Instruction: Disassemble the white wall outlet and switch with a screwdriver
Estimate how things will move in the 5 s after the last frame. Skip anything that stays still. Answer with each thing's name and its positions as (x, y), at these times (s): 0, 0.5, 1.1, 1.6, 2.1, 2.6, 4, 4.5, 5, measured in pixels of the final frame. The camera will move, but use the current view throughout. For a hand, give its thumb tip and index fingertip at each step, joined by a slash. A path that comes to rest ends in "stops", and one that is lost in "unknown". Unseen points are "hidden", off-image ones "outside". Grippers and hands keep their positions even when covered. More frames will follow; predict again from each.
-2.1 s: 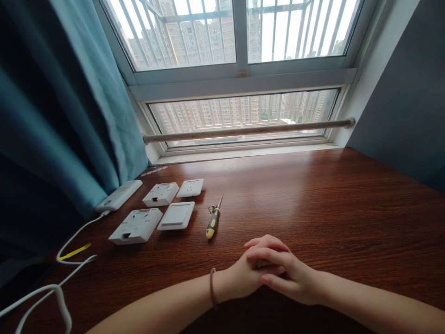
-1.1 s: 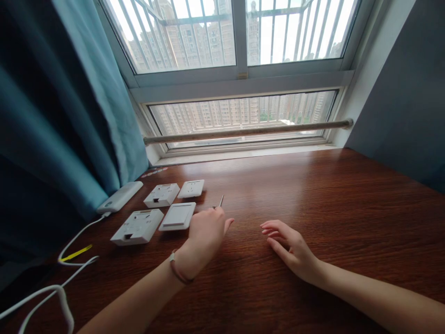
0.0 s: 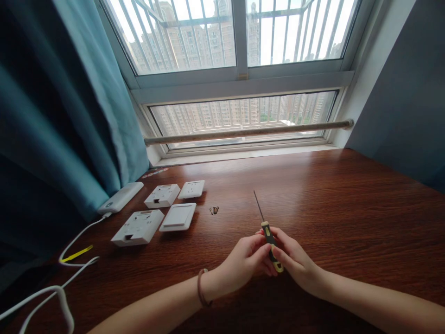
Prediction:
yellow and gray screwdriver: (268, 233) (289, 204) (323, 194) (329, 196) (330, 200) (330, 201) (336, 208) stops
left hand: (277, 247)/(280, 253) (271, 272)/(270, 273) (272, 278)/(264, 280) (273, 276)/(265, 278) (273, 276)/(265, 278) (273, 277)/(265, 279) (176, 211)/(176, 207) (176, 211)/(168, 204) (175, 213)/(162, 207)
right hand: (272, 249)/(262, 238) (286, 211)/(283, 212) (322, 196)/(323, 197) (333, 202)/(333, 202) (333, 203)/(334, 202) (332, 202)/(333, 201) (209, 232)/(214, 228) (192, 241)/(193, 220) (189, 247)/(187, 227)

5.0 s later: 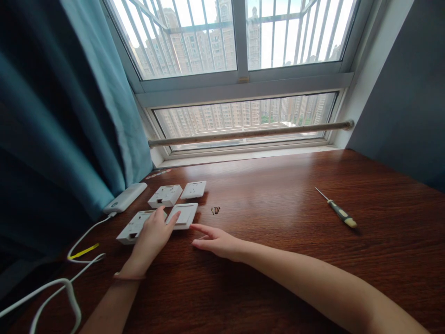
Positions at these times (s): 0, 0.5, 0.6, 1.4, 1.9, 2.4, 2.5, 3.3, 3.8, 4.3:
wall switch body: (183, 217) (182, 217) (182, 217) (184, 218) (184, 217) (185, 221) (185, 221) (185, 217) (200, 220) (209, 219)
white square switch frame: (183, 216) (182, 216) (182, 216) (184, 216) (184, 215) (185, 219) (185, 219) (185, 215) (200, 218) (209, 217)
white switch rocker cover: (187, 214) (187, 214) (186, 214) (189, 214) (189, 213) (190, 217) (190, 217) (190, 213) (205, 216) (214, 214)
white switch rocker cover: (177, 212) (177, 213) (176, 213) (179, 215) (179, 215) (180, 218) (180, 218) (180, 214) (194, 217) (202, 217)
left hand: (177, 212)/(165, 207) (175, 216)/(167, 212) (175, 217)/(168, 213) (173, 216)/(173, 212) (175, 217)/(171, 210) (177, 220)/(176, 214) (177, 221)/(177, 214) (182, 218)/(182, 209) (195, 220)/(197, 209) (199, 220)/(201, 209)
right hand: (191, 244)/(189, 226) (190, 246)/(190, 224) (191, 245)/(190, 223) (192, 245)/(190, 221) (193, 240)/(195, 218) (195, 238)/(194, 218) (194, 239)/(194, 218) (205, 226)/(202, 214) (209, 219)/(213, 218) (220, 214)/(223, 214)

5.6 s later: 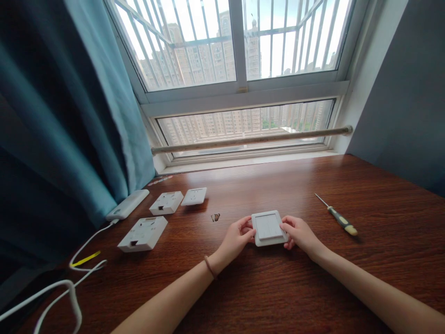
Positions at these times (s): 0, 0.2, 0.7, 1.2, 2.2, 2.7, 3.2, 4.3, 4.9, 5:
yellow and gray screwdriver: (335, 214) (335, 214) (335, 214) (330, 208) (320, 209) (313, 218) (313, 216) (307, 206) (296, 222) (295, 221)
left hand: (260, 231)/(259, 218) (260, 231)/(261, 219) (259, 230)/(259, 218) (258, 228)/(257, 217) (262, 230)/(256, 206) (274, 254)/(265, 208) (272, 250)/(263, 210) (274, 250)/(262, 213) stops
right hand: (280, 225)/(280, 228) (281, 225)/(280, 229) (282, 220)/(282, 225) (323, 207)/(331, 206) (324, 215)/(319, 212) (314, 222)/(308, 219) (315, 222)/(310, 218) (299, 211)/(305, 222) (284, 229)/(287, 232) (286, 227)/(287, 231)

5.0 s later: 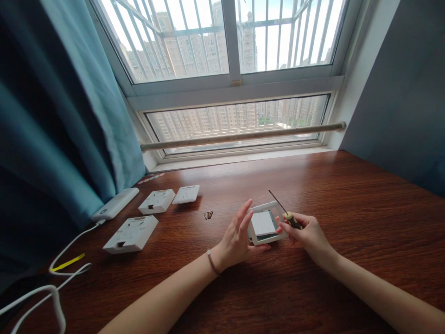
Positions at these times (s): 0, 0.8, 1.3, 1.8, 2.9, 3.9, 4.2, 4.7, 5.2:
yellow and gray screwdriver: (289, 217) (324, 188) (326, 192) (327, 193) (302, 213) (301, 217) stops
white square switch frame: (267, 223) (315, 197) stops
left hand: (268, 249)/(254, 212) (267, 243)/(263, 212) (266, 240)/(265, 214) stops
right hand: (279, 223)/(280, 227) (324, 193)/(328, 198) (327, 196)/(330, 197) (329, 197)/(332, 199) (300, 215)/(302, 213) (299, 220)/(305, 218) (299, 221)/(305, 218) (294, 220)/(309, 225) (294, 219)/(304, 218)

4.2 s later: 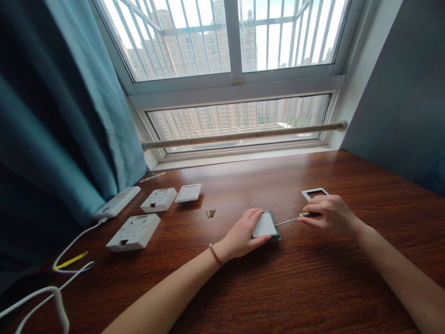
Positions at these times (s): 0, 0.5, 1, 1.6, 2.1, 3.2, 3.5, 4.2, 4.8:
yellow and gray screwdriver: (302, 216) (300, 218) (300, 216) (295, 222) (300, 216) (297, 220) (296, 219) (289, 221) (286, 228)
right hand: (301, 219)/(307, 217) (296, 218)/(310, 224) (296, 218)/(306, 217) (292, 220)/(309, 232) (295, 217)/(308, 218) (292, 219)/(306, 226) (291, 219)/(303, 224) (279, 229)/(288, 232) (274, 233)/(277, 233)

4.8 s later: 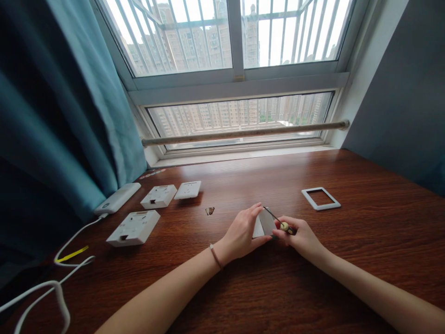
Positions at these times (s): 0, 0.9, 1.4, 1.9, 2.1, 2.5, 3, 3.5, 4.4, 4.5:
yellow and gray screwdriver: (284, 226) (347, 189) (342, 193) (293, 214) (291, 216) (291, 216) (291, 217) (289, 220) (292, 228) (303, 211)
white switch rocker cover: (268, 223) (331, 196) (328, 201) stops
white switch rocker cover: (258, 228) (256, 224) (257, 225) (258, 226) (258, 226) (258, 226) (258, 226) (258, 226) (267, 228) (276, 211)
left hand: (270, 241)/(264, 208) (257, 237)/(259, 213) (261, 241)/(261, 215) (262, 241)/(264, 213) (262, 242)/(264, 214) (262, 243)/(265, 214) (262, 242)/(263, 214) (261, 242)/(261, 214) (270, 255)/(261, 219) (270, 254)/(262, 215)
right hand: (273, 231)/(275, 232) (337, 198)/(340, 197) (332, 198)/(344, 204) (289, 219)/(294, 213) (289, 219)/(294, 214) (287, 219)/(291, 215) (287, 221)/(291, 219) (286, 222)/(290, 224) (276, 231)/(277, 233) (287, 214)/(286, 214)

